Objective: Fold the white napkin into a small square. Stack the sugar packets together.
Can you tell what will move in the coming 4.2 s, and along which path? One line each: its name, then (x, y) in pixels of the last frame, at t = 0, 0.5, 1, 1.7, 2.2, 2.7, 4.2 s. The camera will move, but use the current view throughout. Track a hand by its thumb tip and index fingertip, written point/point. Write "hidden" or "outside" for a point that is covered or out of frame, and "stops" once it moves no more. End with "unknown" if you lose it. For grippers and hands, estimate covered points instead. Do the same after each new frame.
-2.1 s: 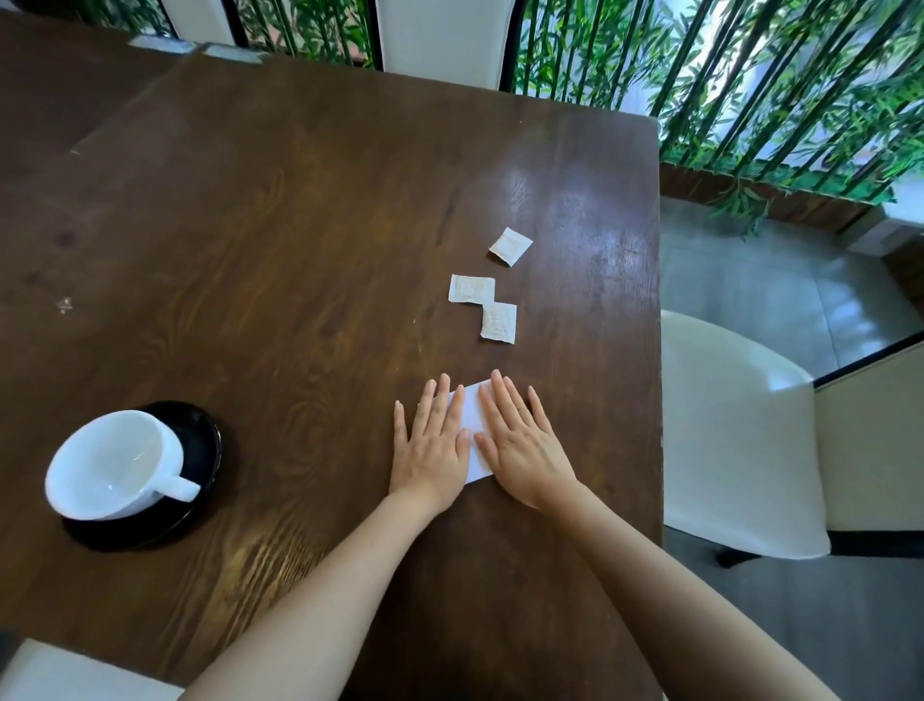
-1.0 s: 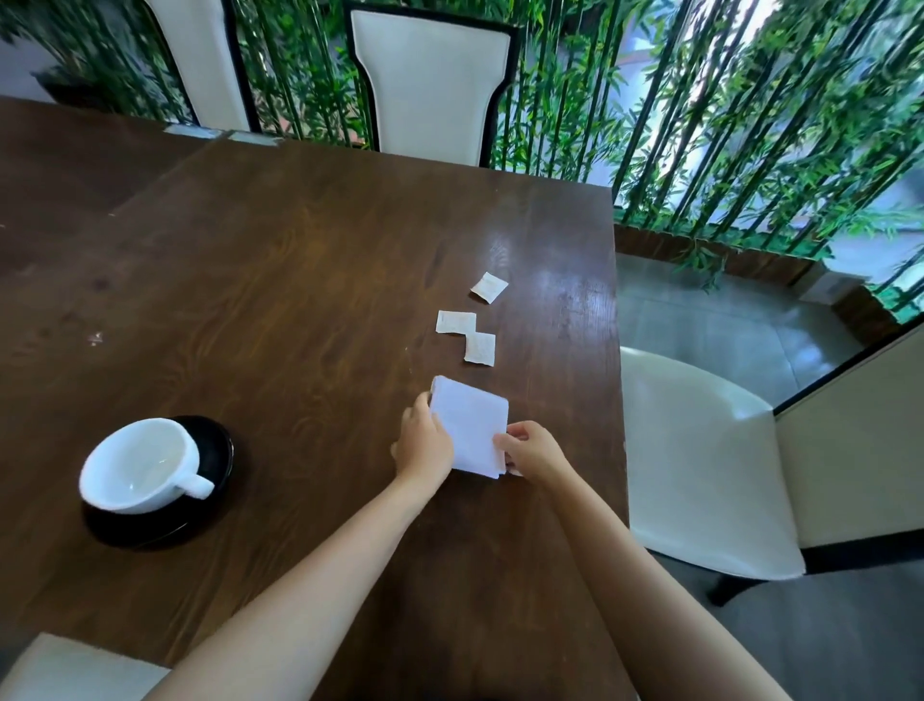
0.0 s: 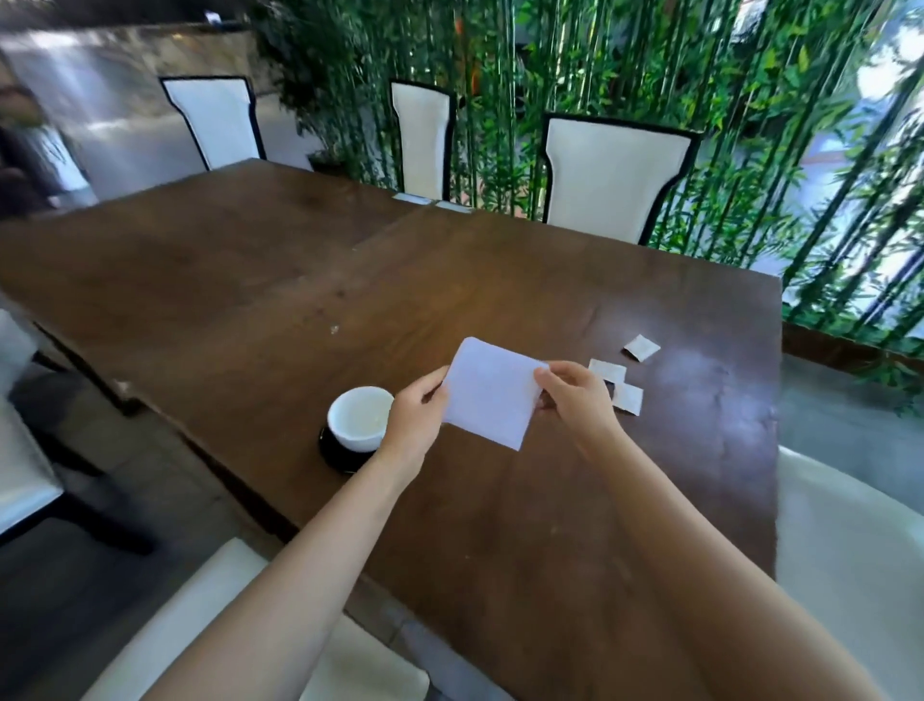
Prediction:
white folded napkin: (492, 393) (461, 483) (473, 495) stops
white and brown sugar packet: (628, 397) (628, 397) (628, 397) (628, 397) (628, 397) (628, 397) (613, 376)
left hand: (445, 384)/(449, 365) (424, 477)/(430, 460) (436, 487)/(443, 468) (441, 499)/(445, 476) (467, 448)/(484, 437) (576, 394)/(578, 388) (600, 360)/(608, 360)
right hand: (541, 372)/(533, 371) (510, 476)/(513, 475) (524, 497)/(528, 491) (525, 498)/(534, 494) (556, 500)/(563, 493) (642, 427)/(646, 427) (628, 371)/(635, 373)

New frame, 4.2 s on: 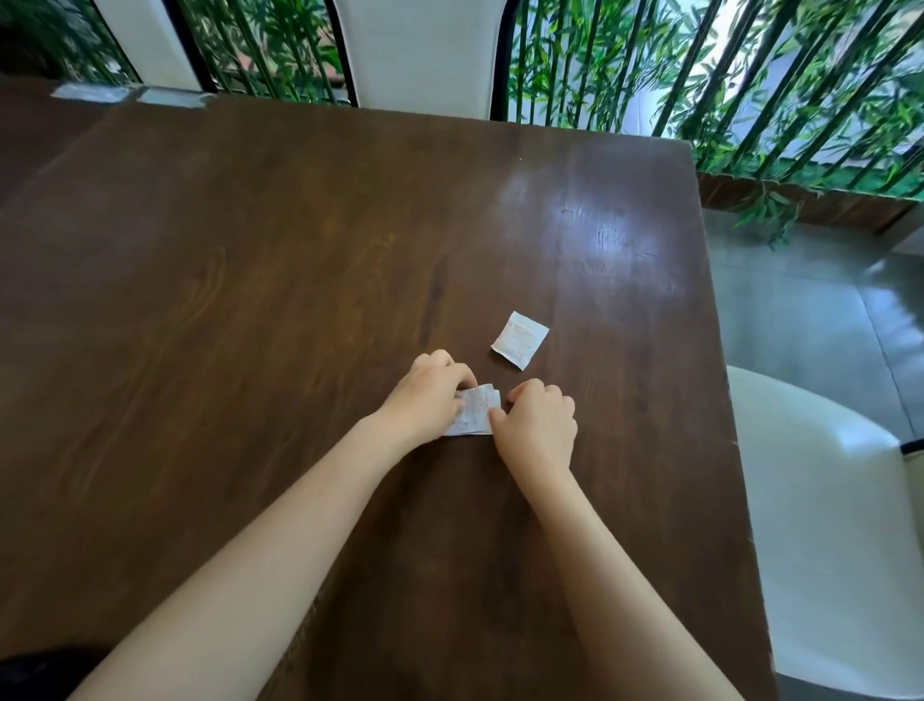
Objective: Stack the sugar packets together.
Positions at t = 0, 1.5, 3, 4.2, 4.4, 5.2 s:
white and brown sugar packet: (471, 411) (523, 350) outside outside outside outside
white and brown sugar packet: (484, 411) (523, 351) hidden hidden hidden hidden
left hand: (458, 391)/(471, 379) (503, 337)/(503, 321) outside outside outside outside
right hand: (505, 399)/(517, 392) (541, 332)/(545, 336) outside outside outside outside

